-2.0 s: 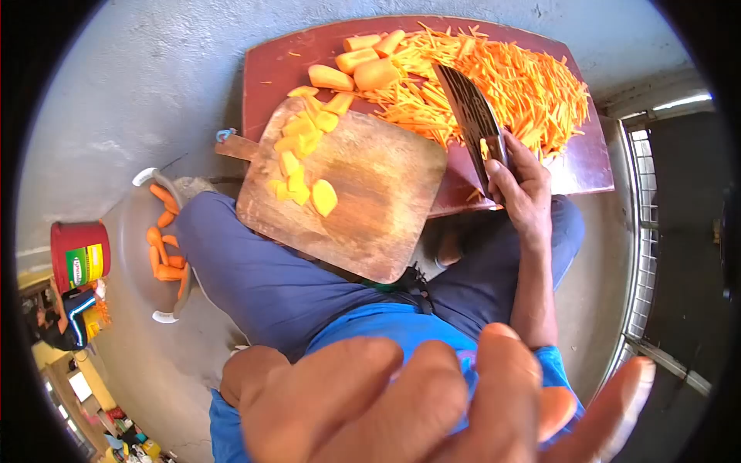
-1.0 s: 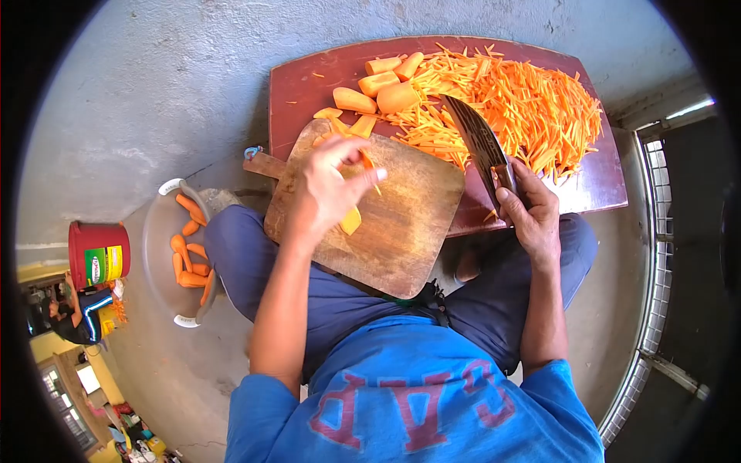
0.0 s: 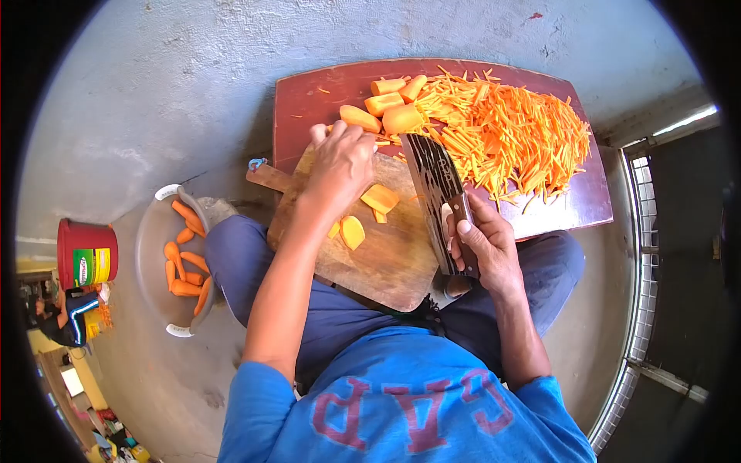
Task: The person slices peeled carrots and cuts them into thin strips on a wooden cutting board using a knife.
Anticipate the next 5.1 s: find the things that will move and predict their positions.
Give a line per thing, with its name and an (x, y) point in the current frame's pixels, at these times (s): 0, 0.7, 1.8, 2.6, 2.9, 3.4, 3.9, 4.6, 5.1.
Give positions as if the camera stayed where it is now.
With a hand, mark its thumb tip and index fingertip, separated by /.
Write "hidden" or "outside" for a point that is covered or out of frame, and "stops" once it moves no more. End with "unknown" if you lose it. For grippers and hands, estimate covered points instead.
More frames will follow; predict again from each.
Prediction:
large dark-bladed kitchen knife: (441, 199) (426, 201) (433, 229) (425, 228) (418, 235) (418, 236) (404, 217) (403, 221) (397, 215)
stack of flat carrot slices: (380, 199) (387, 201) (392, 221) (395, 212) (392, 206) stops
left hand: (371, 148)/(366, 152) (393, 223)/(380, 189) (395, 241)/(393, 203) (400, 232)/(396, 212) (403, 233)/(401, 208) (401, 231)/(402, 208) (400, 232)/(398, 211) (400, 231)/(397, 215) (392, 235)/(397, 215)
right hand: (460, 220)/(451, 191) (440, 238)/(438, 197) (451, 265)/(453, 230) (444, 273)/(448, 235) (435, 288)/(435, 244) (431, 277)/(434, 240) (420, 258)/(421, 224) (421, 262)/(419, 228) (415, 252)/(413, 221)

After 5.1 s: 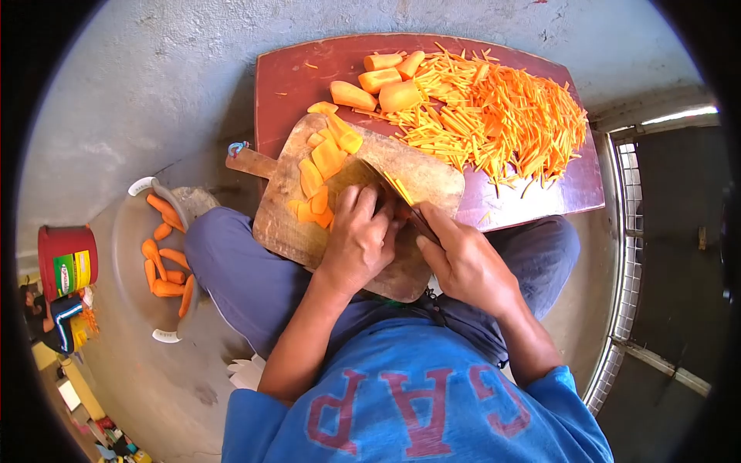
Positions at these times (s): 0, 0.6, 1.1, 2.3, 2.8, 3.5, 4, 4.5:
large dark-bladed kitchen knife: (402, 203) (402, 210) (395, 206) (396, 213) (399, 220) (406, 232) (435, 188) (428, 225)
stack of flat carrot slices: (395, 190) (398, 196) (396, 191) (397, 194) (400, 196) (408, 201) hidden hidden
stack of flat carrot slices: hidden hidden hidden hidden hidden (357, 230) (355, 226) (393, 208)
left hand: (392, 222)/(398, 201) (391, 221)/(395, 207) (388, 225)/(395, 211) (380, 224)/(390, 213) (381, 224)/(391, 213) (356, 219)/(353, 205) (359, 249)/(358, 209) (389, 225)/(396, 209)
right hand: (423, 244)/(420, 209) (421, 259)/(420, 222) (419, 252)/(416, 214) (422, 256)/(418, 221) (418, 260)/(416, 225) (434, 271)/(430, 241) (451, 221)/(450, 194) (448, 269)/(448, 232)

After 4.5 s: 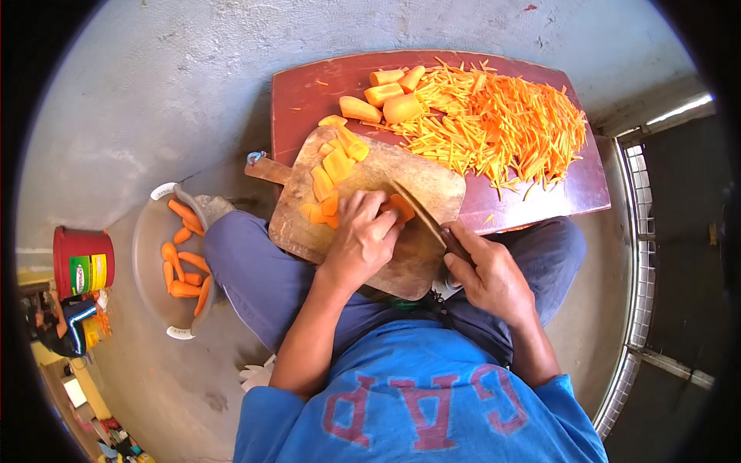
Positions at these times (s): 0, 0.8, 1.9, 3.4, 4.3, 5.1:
large dark-bladed kitchen knife: (428, 222) (422, 225) (406, 217) (397, 219) (388, 209) (391, 212)
stack of flat carrot slices: (397, 210) (397, 208) (389, 197) (389, 198) (394, 197) (388, 203)
left hand: (394, 226)/(400, 210) (398, 226)/(401, 211) (395, 226)/(399, 209) (380, 233)/(391, 220) (382, 230)/(386, 225) (380, 226)/(379, 230)
right hand: (448, 263)/(447, 228) (436, 261)/(436, 233) (426, 260)/(426, 227) (414, 257)/(410, 225) (407, 247)/(403, 216) (413, 246)/(407, 217)

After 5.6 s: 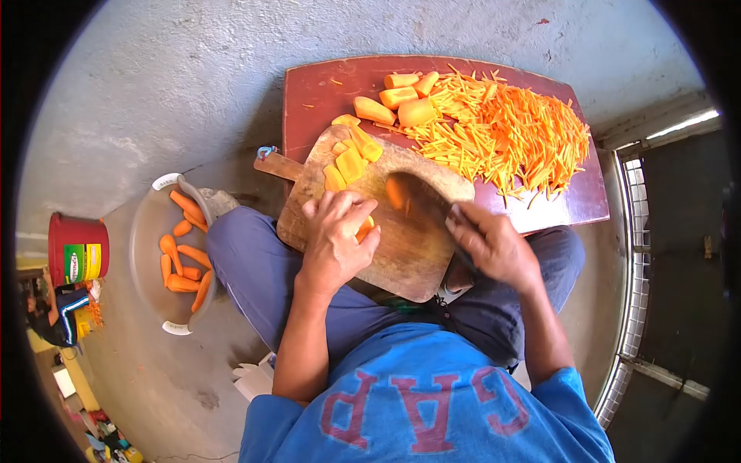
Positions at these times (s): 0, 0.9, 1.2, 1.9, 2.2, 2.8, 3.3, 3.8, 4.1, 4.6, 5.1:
large dark-bladed kitchen knife: (434, 208) (482, 168) (479, 200) (454, 196) (425, 226) (418, 238) (407, 222) (407, 226) (401, 224) (408, 233) (412, 237)
oval carrot slices: (365, 228) (363, 231) (373, 226) (397, 213) (398, 217) hidden hidden (395, 208) (394, 208) (396, 207) (399, 202)
left hand: (374, 229)/(375, 207) (419, 148)/(415, 129) (422, 140)/(425, 124) (398, 225)/(398, 200) (398, 229)/(400, 214) (387, 234)/(396, 217) (382, 236)/(392, 222) (385, 231)/(392, 223) (384, 235)/(389, 224) (387, 230)/(385, 229) (361, 208)/(360, 204)
right hand: (455, 231)/(453, 213) (491, 193)/(486, 174) (497, 237)/(489, 215) (478, 235)/(475, 216) (443, 265)/(441, 237) (433, 284)/(434, 253) (422, 264)/(423, 234) (426, 267)/(425, 238) (420, 263)/(418, 232) (424, 272)/(425, 246) (441, 270)/(437, 250)

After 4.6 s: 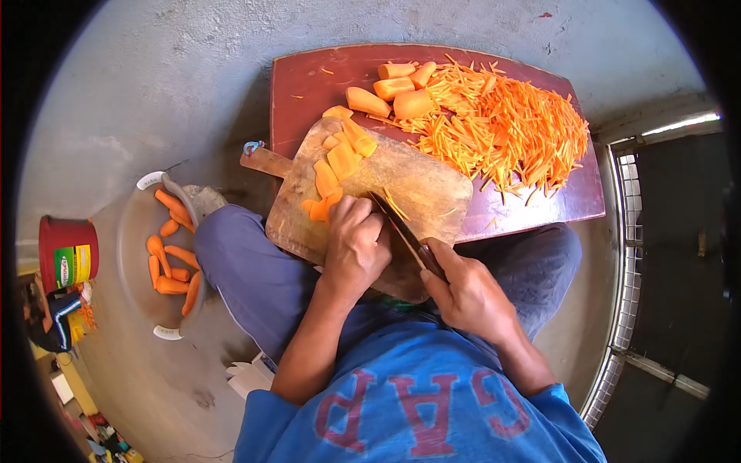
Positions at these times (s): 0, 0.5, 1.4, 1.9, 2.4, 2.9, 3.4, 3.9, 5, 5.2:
large dark-bladed kitchen knife: (405, 235) (410, 238) (411, 235) (397, 269) (446, 233) (433, 239) (412, 233) (416, 238) (407, 245) (397, 230)
rounded carrot slice: hidden (360, 232) (357, 232) (358, 234) (410, 197) (392, 216) (391, 215) stops
left hand: (382, 230)/(380, 229) (355, 208)/(354, 204) (356, 249)/(364, 217) (331, 216)/(332, 201) (387, 223)/(387, 200) (391, 233)/(395, 219) (384, 237)/(387, 229) (376, 237)/(386, 228) (372, 242)/(380, 234) (368, 242)/(378, 233)
right hand: (422, 276)/(423, 248) (441, 273)/(436, 252) (435, 274)/(430, 245) (430, 312)/(423, 279) (467, 275)/(465, 248) (454, 284)/(454, 252) (427, 280)/(433, 251) (431, 280)/(434, 248) (422, 287)/(425, 257) (415, 271)/(417, 243)

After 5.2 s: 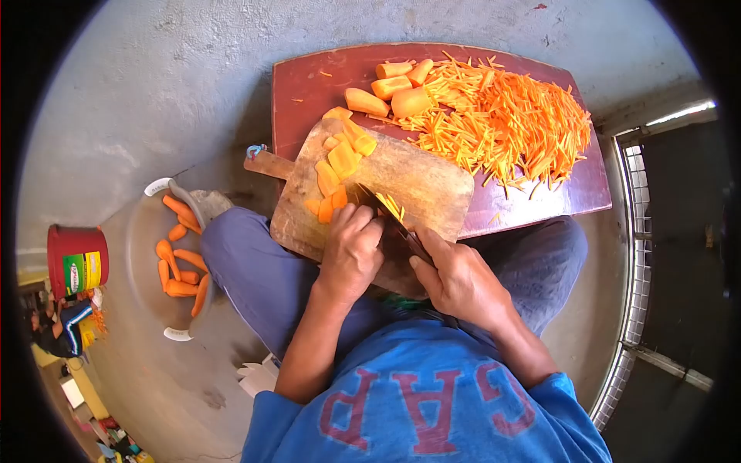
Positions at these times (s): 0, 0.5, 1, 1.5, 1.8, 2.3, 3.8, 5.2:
large dark-bladed kitchen knife: (397, 227) (397, 233) (411, 249) (402, 240) (400, 240) (406, 245) (504, 186) (442, 195)
left hand: (370, 239)/(380, 230) (374, 234)/(378, 227) (374, 237)/(381, 231) (373, 241)/(379, 231) (374, 241)/(378, 235) (366, 214)/(364, 212) (482, 143)/(485, 124) (357, 181)/(347, 145)
right hand: (416, 267)/(418, 238) (417, 275)/(417, 246) (431, 295)/(430, 266) (418, 279)/(422, 256) (418, 280)/(421, 258) (428, 276)/(428, 261) (498, 225)/(498, 193) (461, 236)/(456, 205)

